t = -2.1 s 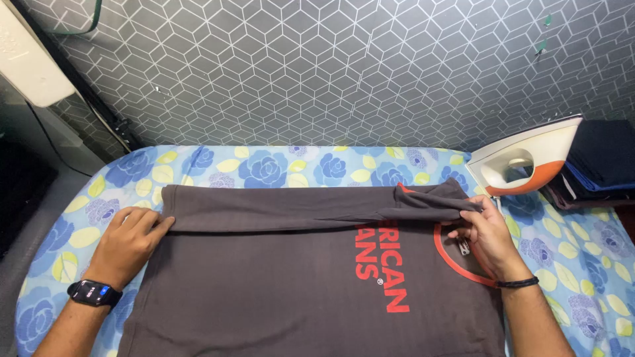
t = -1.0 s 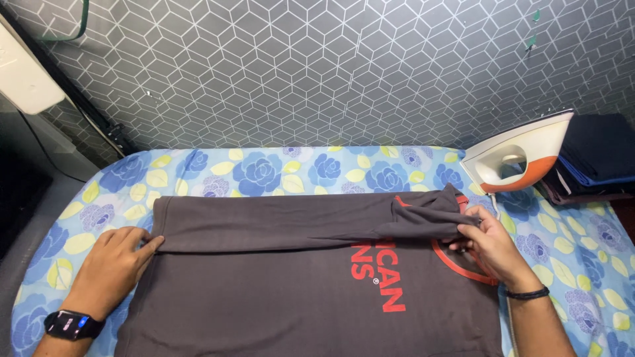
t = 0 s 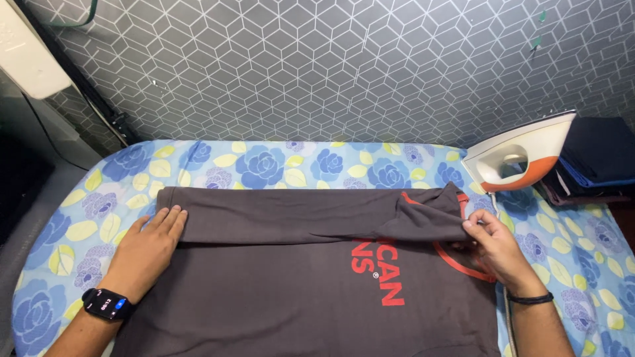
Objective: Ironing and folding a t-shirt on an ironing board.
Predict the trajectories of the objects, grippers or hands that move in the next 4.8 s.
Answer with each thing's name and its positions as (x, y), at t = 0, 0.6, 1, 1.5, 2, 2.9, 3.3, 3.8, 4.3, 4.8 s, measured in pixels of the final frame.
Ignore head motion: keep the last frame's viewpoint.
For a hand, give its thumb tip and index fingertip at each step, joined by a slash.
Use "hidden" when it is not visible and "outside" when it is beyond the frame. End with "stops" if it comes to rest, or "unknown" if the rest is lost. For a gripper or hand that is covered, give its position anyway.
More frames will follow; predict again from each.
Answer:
dark gray t-shirt with red lettering: (310, 276) (316, 275) (315, 267) (321, 262) (322, 272) (322, 272) (317, 280) (319, 267) (316, 249) (310, 242)
left hand: (166, 239)/(184, 210) (301, 228)/(318, 211) (410, 212)/(417, 197) (409, 211)/(419, 194) (411, 214)/(421, 193) (252, 194)/(257, 178) (205, 185)/(197, 188) (197, 166)/(186, 174) (197, 148)/(185, 156) (281, 158)/(281, 158)
right hand: (470, 226)/(472, 230) (469, 236)/(468, 228) (487, 253)/(484, 239) (489, 299)/(450, 257) (423, 207)/(434, 183) (422, 206)/(445, 178) (456, 193)/(459, 189) (471, 177)/(470, 173) (462, 172)/(459, 165) (367, 164)/(360, 156)

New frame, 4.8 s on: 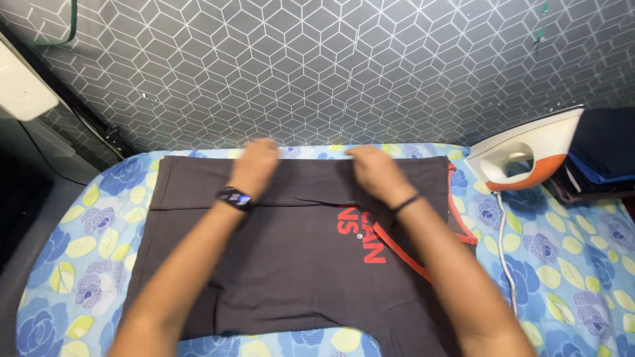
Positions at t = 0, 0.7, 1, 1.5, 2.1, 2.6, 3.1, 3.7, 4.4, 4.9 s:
left hand: (271, 158)/(272, 157) (307, 176)/(307, 154) (250, 197)/(246, 167) (171, 203)/(185, 185) (166, 210)/(175, 195) (310, 167)/(314, 156) (285, 171)/(281, 148) (217, 170)/(209, 151) (214, 169)/(198, 148) (272, 173)/(274, 157)
right hand: (356, 158)/(349, 152) (309, 185)/(325, 150) (307, 186)/(315, 155) (307, 188)/(313, 158) (307, 198)/(315, 159) (308, 195)/(318, 154) (306, 195)/(322, 153) (323, 184)/(333, 155) (449, 159)/(464, 148) (522, 163)/(546, 152)

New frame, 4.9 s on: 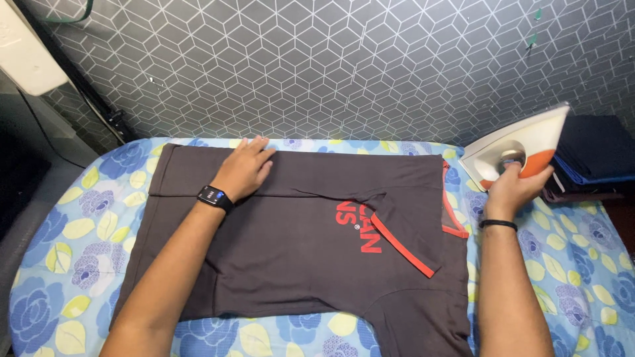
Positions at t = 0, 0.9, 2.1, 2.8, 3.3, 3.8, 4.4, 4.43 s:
white and orange iron: (516, 150) (335, 156) (376, 159) (339, 161) (284, 164) (351, 157) (416, 154) (413, 153)
left hand: (270, 163)/(273, 148) (265, 167)/(261, 146) (219, 156)/(213, 137) (220, 155)/(215, 137) (220, 156)/(213, 138) stops
right hand: (515, 165)/(538, 156) (334, 143)/(330, 133) (381, 143)/(371, 137) (329, 144)/(326, 135) (272, 151)/(266, 142) (346, 146)/(338, 135) (416, 143)/(411, 133) (413, 144)/(407, 133)

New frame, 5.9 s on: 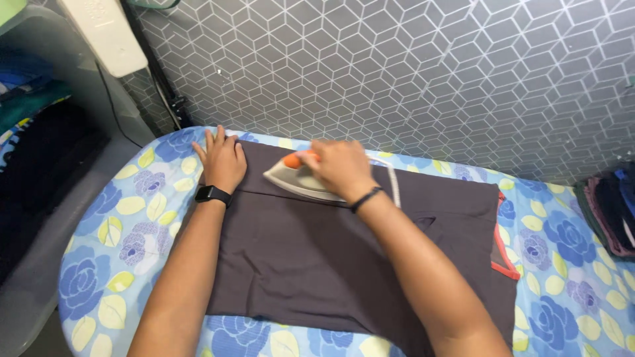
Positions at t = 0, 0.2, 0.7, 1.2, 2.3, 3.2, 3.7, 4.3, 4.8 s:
white and orange iron: (316, 178) (366, 183) (437, 197) (339, 182) (353, 178) (455, 194) (398, 188) (289, 180) (257, 177)
left hand: (239, 146)/(235, 137) (243, 148)/(234, 135) (237, 146)/(235, 134) (226, 153)/(227, 133) (235, 146)/(240, 131) (291, 171)/(286, 145) (289, 171)/(285, 146) (221, 127)/(232, 122) (205, 122)/(215, 118)
right hand: (299, 155)/(315, 156) (357, 159)/(369, 163) (430, 174)/(444, 179) (323, 164)/(339, 149) (342, 149)/(358, 158) (454, 165)/(467, 172) (387, 160)/(403, 168) (277, 167)/(286, 151) (233, 169)/(244, 150)

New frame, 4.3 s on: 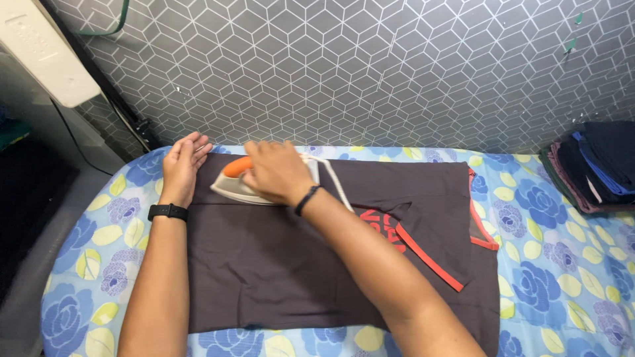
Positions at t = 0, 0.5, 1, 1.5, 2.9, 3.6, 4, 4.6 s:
white and orange iron: (261, 182) (228, 184) (305, 173) (416, 171) (402, 169) (407, 166) (302, 170) (241, 180)
left hand: (187, 141)/(198, 134) (170, 137)/(181, 132) (240, 159)/(233, 143) (244, 166)/(238, 150) (283, 192)/(275, 159) (280, 191)/(270, 157) (214, 162)/(212, 148) (186, 147)/(197, 141)
right hand: (247, 172)/(254, 154) (202, 180)/(211, 159) (286, 153)/(300, 146) (411, 146)/(426, 149) (392, 146)/(409, 152) (395, 142)/(414, 152) (280, 157)/(302, 145) (211, 171)/(232, 158)

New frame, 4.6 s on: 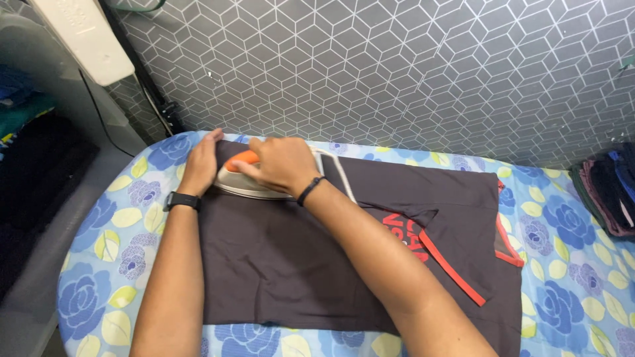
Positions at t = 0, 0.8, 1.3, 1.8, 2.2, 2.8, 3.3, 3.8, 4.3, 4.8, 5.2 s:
white and orange iron: (265, 177) (448, 180) (467, 184) (479, 182) (482, 182) (484, 180) (484, 183) (480, 200) (469, 217) (479, 227) (488, 238)
left hand: (208, 136)/(219, 131) (236, 154)/(232, 137) (373, 203)/(385, 194) (443, 262)/(442, 252) (441, 273)/(452, 270) (472, 305)/(468, 298) (480, 323)/(490, 291) (420, 290)/(423, 285) (424, 294)/(422, 288) (424, 296)/(420, 293) (439, 214)/(437, 202)
right hand: (236, 165)/(257, 153) (446, 153)/(458, 160) (469, 158)/(482, 168) (480, 154)/(496, 168) (481, 153)/(496, 166) (483, 153)/(500, 166) (481, 159)/(491, 169) (481, 181)/(488, 187) (470, 203)/(477, 209) (477, 215)/(483, 217) (487, 230)/(497, 235)

